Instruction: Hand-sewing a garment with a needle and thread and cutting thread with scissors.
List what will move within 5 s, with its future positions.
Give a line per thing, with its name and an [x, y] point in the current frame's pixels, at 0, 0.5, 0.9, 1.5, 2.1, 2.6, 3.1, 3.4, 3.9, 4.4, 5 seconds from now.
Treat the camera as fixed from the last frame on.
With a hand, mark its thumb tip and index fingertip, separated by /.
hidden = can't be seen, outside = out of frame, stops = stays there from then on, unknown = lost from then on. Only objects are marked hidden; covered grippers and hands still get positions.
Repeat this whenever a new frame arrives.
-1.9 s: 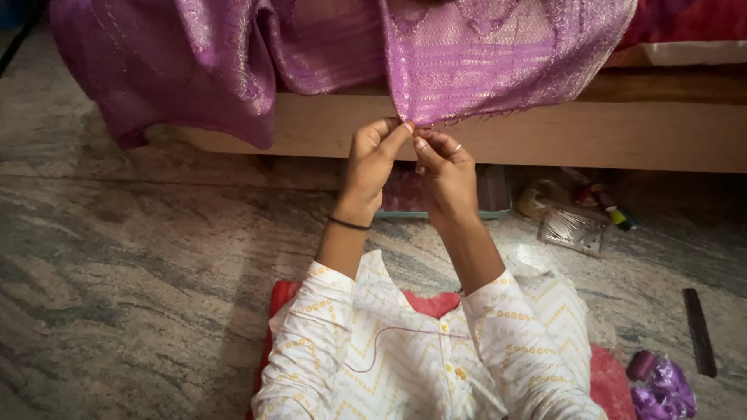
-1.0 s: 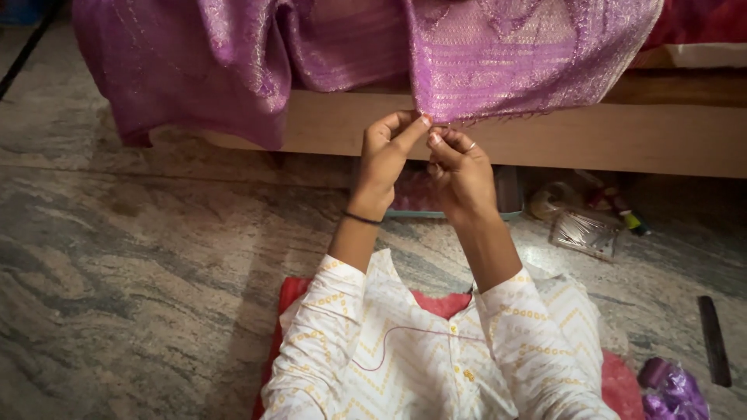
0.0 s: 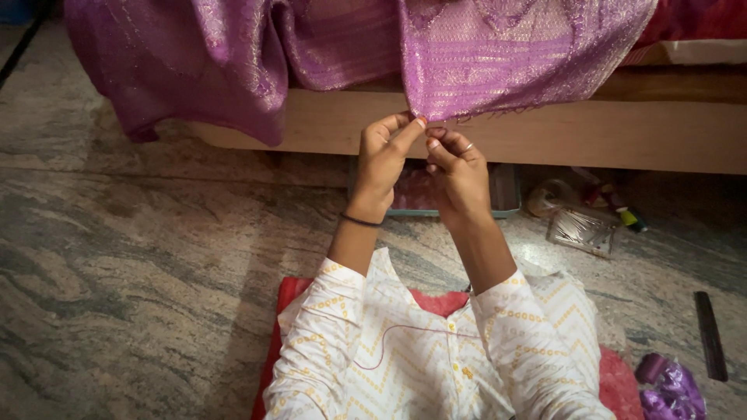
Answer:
purple silk sari: [353, 49] [352, 49] [353, 50] [353, 49] [358, 46] [360, 45] [344, 38] [342, 40] [328, 28] [331, 39] [327, 49]
needle with purple thread: [428, 131] [428, 132] [431, 130] [435, 124] [441, 122] [472, 105] [666, 298] [601, 232] [452, 160] [572, 259] [621, 299]
left hand: [421, 120]/[429, 121] [419, 120]/[431, 120] [422, 120]/[433, 122] [426, 116]/[435, 116] [433, 115]/[442, 118] [435, 115]/[439, 107] [416, 108]/[419, 109] [410, 110]/[414, 114] [409, 139]/[414, 131] [423, 130]/[429, 124] [419, 118]/[421, 116]
right hand: [433, 141]/[434, 133] [432, 142]/[434, 134] [433, 138]/[434, 130] [438, 130]/[438, 126] [444, 130]/[447, 126] [474, 95]/[474, 93] [682, 301]/[693, 295] [604, 233]/[606, 227] [458, 168]/[454, 166] [585, 269]/[585, 272] [630, 307]/[628, 306]

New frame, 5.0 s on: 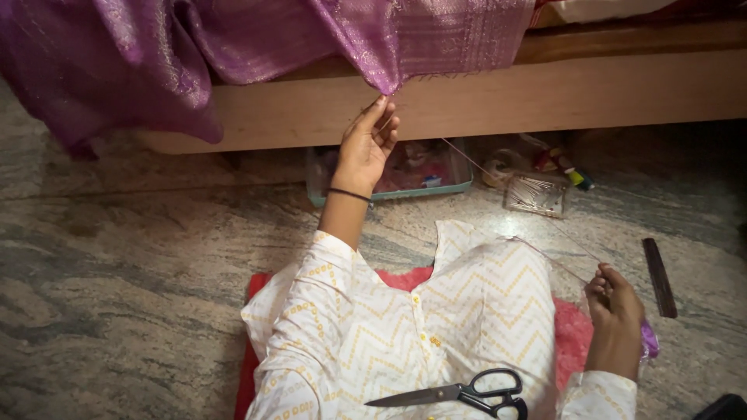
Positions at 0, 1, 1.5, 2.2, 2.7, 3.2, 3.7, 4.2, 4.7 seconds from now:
purple silk sari: [278, 41] [289, 51] stops
needle with purple thread: [595, 260] [403, 167] [399, 169] [400, 170] [399, 171] [399, 169] [430, 244] [425, 191] [513, 189]
left hand: [380, 103]/[383, 101] [386, 166]/[393, 161] [389, 172]/[395, 169] [389, 171]/[395, 168] [388, 172]/[394, 169] [393, 172]/[397, 169] [400, 172]/[404, 169] [397, 160]/[399, 160] [402, 158]/[407, 158]
right hand: [604, 267]/[603, 266] [413, 174]/[416, 169] [410, 177]/[417, 180] [412, 180]/[415, 178] [412, 177]/[422, 186] [405, 177]/[403, 166] [441, 276]/[443, 276] [569, 276]/[569, 271] [598, 219]/[593, 217]

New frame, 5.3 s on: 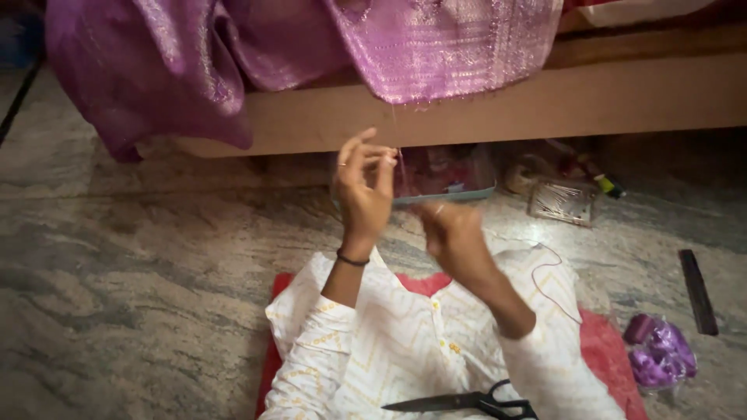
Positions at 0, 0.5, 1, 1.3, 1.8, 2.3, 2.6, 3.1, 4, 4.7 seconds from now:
purple silk sari: [301, 44] [308, 45] [314, 50] [310, 44] [296, 49] [285, 44] [280, 47] [278, 52] [284, 54] [285, 55]
needle with purple thread: [404, 187] [395, 187] [394, 133] [393, 122] [404, 120] [404, 120] [407, 119] [403, 114] [383, 141] [397, 137]
left hand: [390, 154]/[392, 149] [371, 124]/[369, 126] [385, 134]/[388, 136] [375, 114]/[382, 128] [390, 110]/[395, 130] [401, 101]/[400, 117] [398, 121]/[396, 120] [399, 116]/[399, 120] [376, 143]/[373, 150] [391, 129]/[395, 134]
right hand: [429, 226]/[413, 210] [411, 219]/[408, 218] [400, 131]/[402, 127] [404, 125]/[402, 118] [417, 127]/[415, 124] [397, 159]/[392, 142] [410, 113]/[409, 112] [404, 103]/[419, 67] [413, 137]/[407, 142] [413, 135]/[405, 135]

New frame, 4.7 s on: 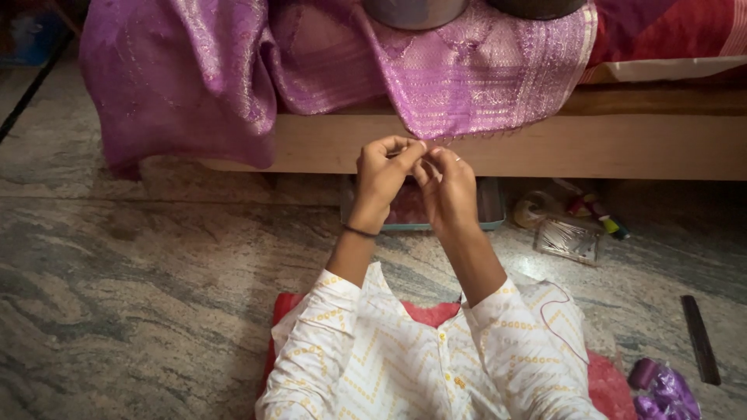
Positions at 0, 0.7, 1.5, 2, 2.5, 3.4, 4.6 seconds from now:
left hand: [419, 143]/[421, 148] [423, 117]/[418, 137] [418, 138]/[417, 136] [419, 137]/[403, 102] [417, 146]/[426, 130] [415, 138]/[418, 133] [413, 156]/[411, 156]
right hand: [439, 150]/[431, 149] [412, 172]/[414, 151] [438, 139]/[435, 132] [434, 139]/[431, 140] [438, 134]/[435, 137] [427, 144]/[429, 134] [428, 138]/[422, 143]

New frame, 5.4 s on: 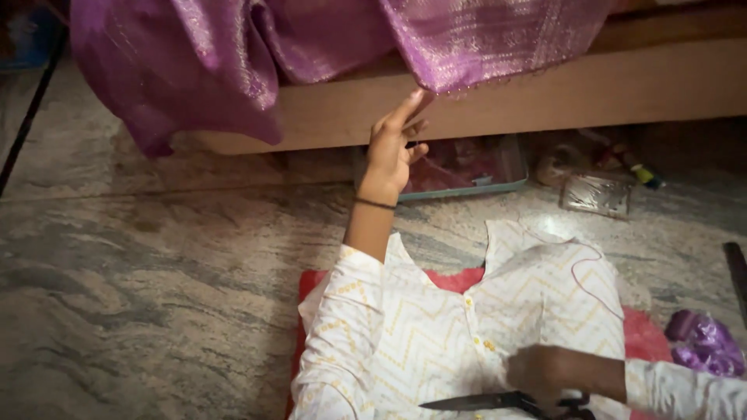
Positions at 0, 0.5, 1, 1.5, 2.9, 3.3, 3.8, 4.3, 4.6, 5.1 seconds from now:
purple silk sari: [336, 41] [345, 41] [338, 38] [335, 40] [326, 40] [330, 37] [323, 35] [320, 39] [317, 38] [308, 41]
black-handled scissors: [511, 400] [519, 393] [556, 214] [513, 152] [492, 396] [493, 393] [500, 394] [496, 396] [496, 395] [491, 399]
needle with purple thread: [425, 111] [441, 163] [417, 114] [412, 119] [421, 124] [428, 127] [438, 174] [443, 172] [445, 171] hidden
left hand: [411, 99]/[418, 97] [439, 95]/[447, 94] [417, 113]/[419, 117] [410, 123]/[412, 123] [421, 108]/[416, 113] [421, 107]/[417, 111] [435, 105]/[435, 108] [455, 105]/[444, 100] [435, 106]/[433, 100] [452, 106]/[445, 99]
right hand: [559, 406]/[540, 389] outside/[564, 399] [552, 244]/[576, 239] [529, 204]/[568, 193] outside/[522, 399] [544, 418]/[530, 399] [551, 412]/[528, 399] [552, 412]/[525, 402] [553, 410]/[526, 400] [546, 414]/[518, 402]

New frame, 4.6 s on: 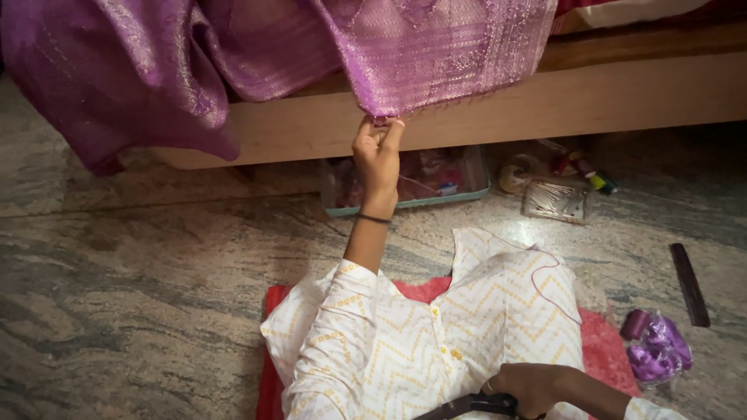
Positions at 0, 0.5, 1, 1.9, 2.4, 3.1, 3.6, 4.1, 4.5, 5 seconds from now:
purple silk sari: [278, 52] [269, 56] stops
left hand: [398, 119]/[396, 113] [414, 119]/[408, 112] [416, 126]/[410, 124] [415, 115]/[415, 112] [416, 117]/[415, 113] [422, 118]/[419, 123] [422, 112]/[422, 118] [425, 113]/[415, 113] [445, 113]/[444, 116] [448, 109]/[446, 107]
right hand: [525, 413]/[499, 406] [518, 418]/[492, 409] [517, 417]/[493, 407] [514, 417]/[489, 409] [512, 415]/[490, 406] [509, 418]/[487, 408] [507, 419]/[482, 407] [506, 419]/[482, 408] outside/[491, 411] outside/[488, 412]

